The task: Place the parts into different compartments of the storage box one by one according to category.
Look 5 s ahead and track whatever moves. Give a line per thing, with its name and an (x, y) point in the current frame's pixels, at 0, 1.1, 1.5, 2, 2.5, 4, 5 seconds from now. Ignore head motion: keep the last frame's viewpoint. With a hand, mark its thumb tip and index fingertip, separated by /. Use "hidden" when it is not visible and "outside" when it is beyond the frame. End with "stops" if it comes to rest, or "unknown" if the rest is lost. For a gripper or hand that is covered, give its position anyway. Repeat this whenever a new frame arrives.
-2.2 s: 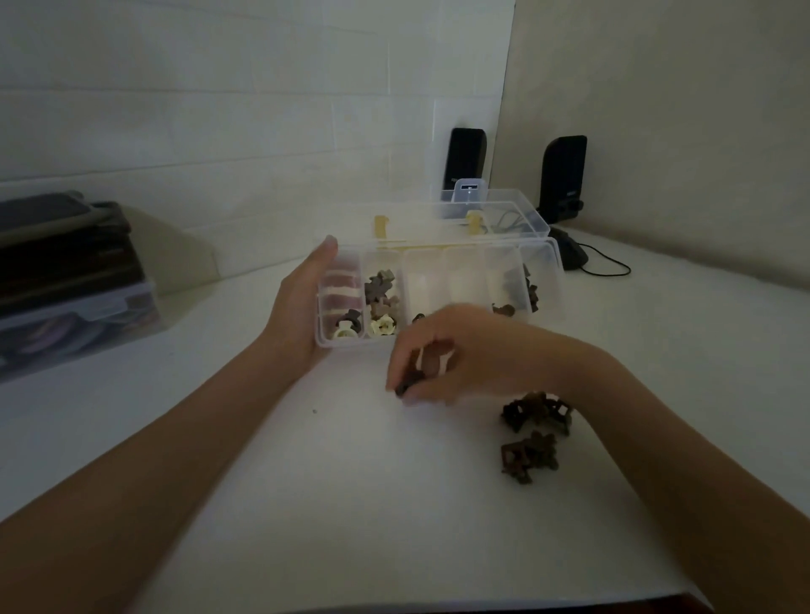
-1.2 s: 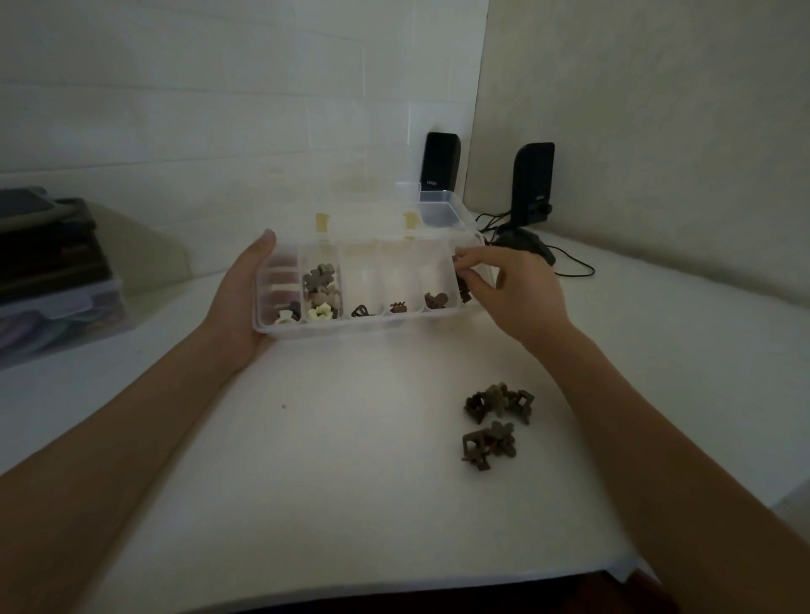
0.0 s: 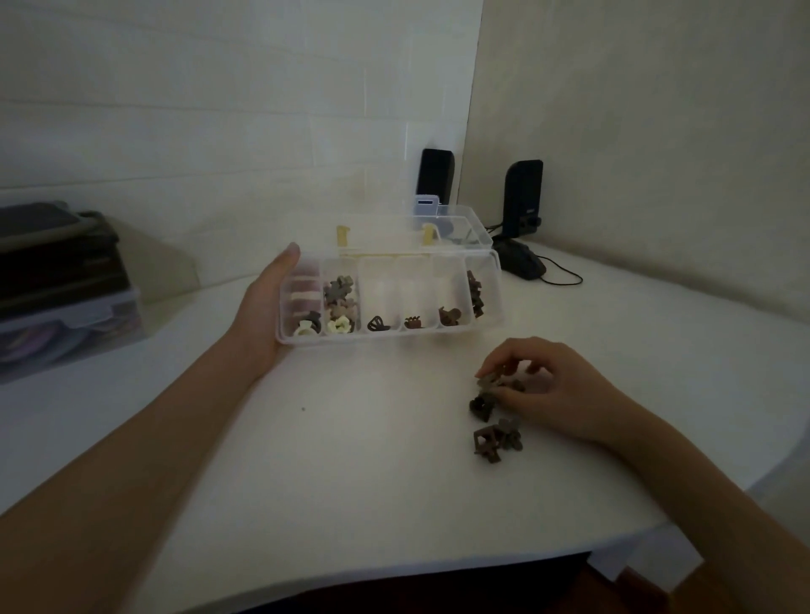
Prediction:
taupe flower hair clip: (501, 390) (349, 285) hidden hidden hidden hidden hidden
brown flower hair clip: (522, 401) (522, 401) (522, 401) (515, 385) (339, 262) hidden hidden
black hair clip: (481, 406) (481, 406) (481, 406) (481, 406) (481, 406) (454, 388) (345, 280)
right hand: (488, 391)/(478, 379) (367, 283)/(352, 272) (505, 380)/(479, 355) (510, 399)/(503, 373) (332, 271)/(345, 255) (434, 404)/(432, 398) (354, 293)/(341, 249)

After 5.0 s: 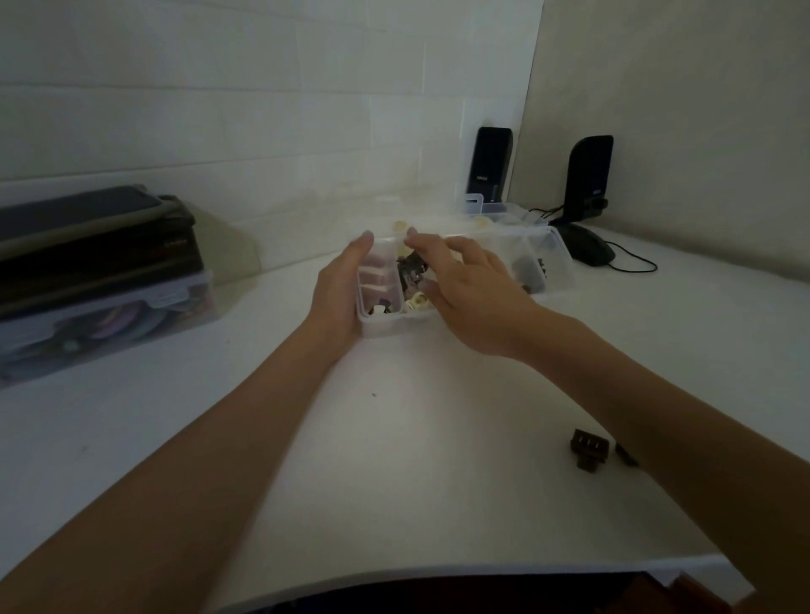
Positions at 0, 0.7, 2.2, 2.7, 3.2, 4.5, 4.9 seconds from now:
brown rectangular hair clip: (589, 449) (589, 449) (585, 298) (566, 313) hidden hidden hidden
olive brown flower hair clip: (625, 454) (625, 454) (625, 454) (625, 454) (625, 454) (409, 276) hidden
right hand: (423, 277)/(409, 231) (474, 276)/(452, 261) (582, 287)/(595, 295) (571, 297)/(572, 309) (595, 346)/(586, 391) (416, 285)/(414, 276) (485, 232)/(465, 211)

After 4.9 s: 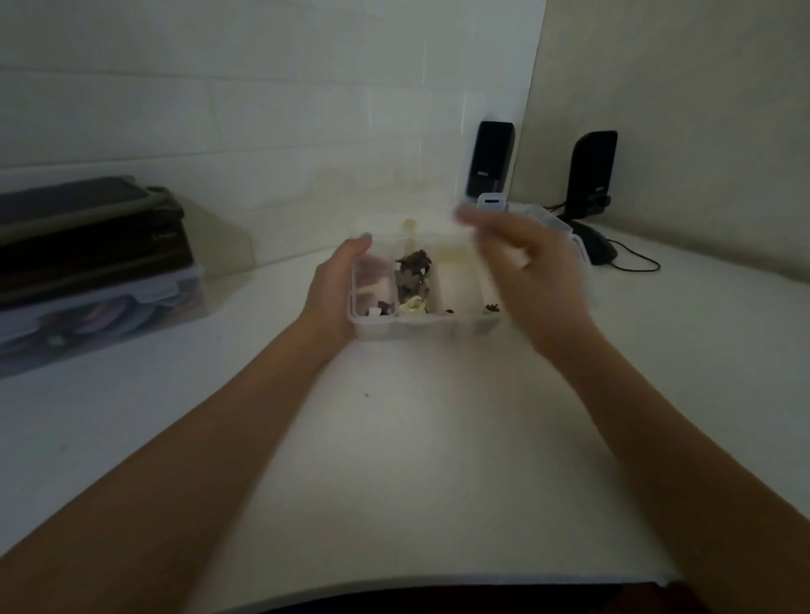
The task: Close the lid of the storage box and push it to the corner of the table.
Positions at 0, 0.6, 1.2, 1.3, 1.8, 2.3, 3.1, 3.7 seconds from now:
clear storage box with yellow handle: (462, 281) (460, 293) (461, 297) (462, 297) (465, 309) (462, 318) (301, 245) (300, 240)
left hand: (373, 238)/(385, 255) (357, 233)/(372, 231) (378, 268)/(385, 246) (372, 267)/(392, 253) (402, 307)/(371, 269) (420, 337)/(364, 279) (289, 296)/(238, 227) (274, 268)/(230, 203)
right hand: (483, 228)/(462, 206) (585, 236)/(550, 246) (569, 263)/(575, 234) (569, 264)/(552, 244) (541, 282)/(554, 269) (519, 316)/(552, 274) (369, 244)/(385, 193) (387, 254)/(374, 194)

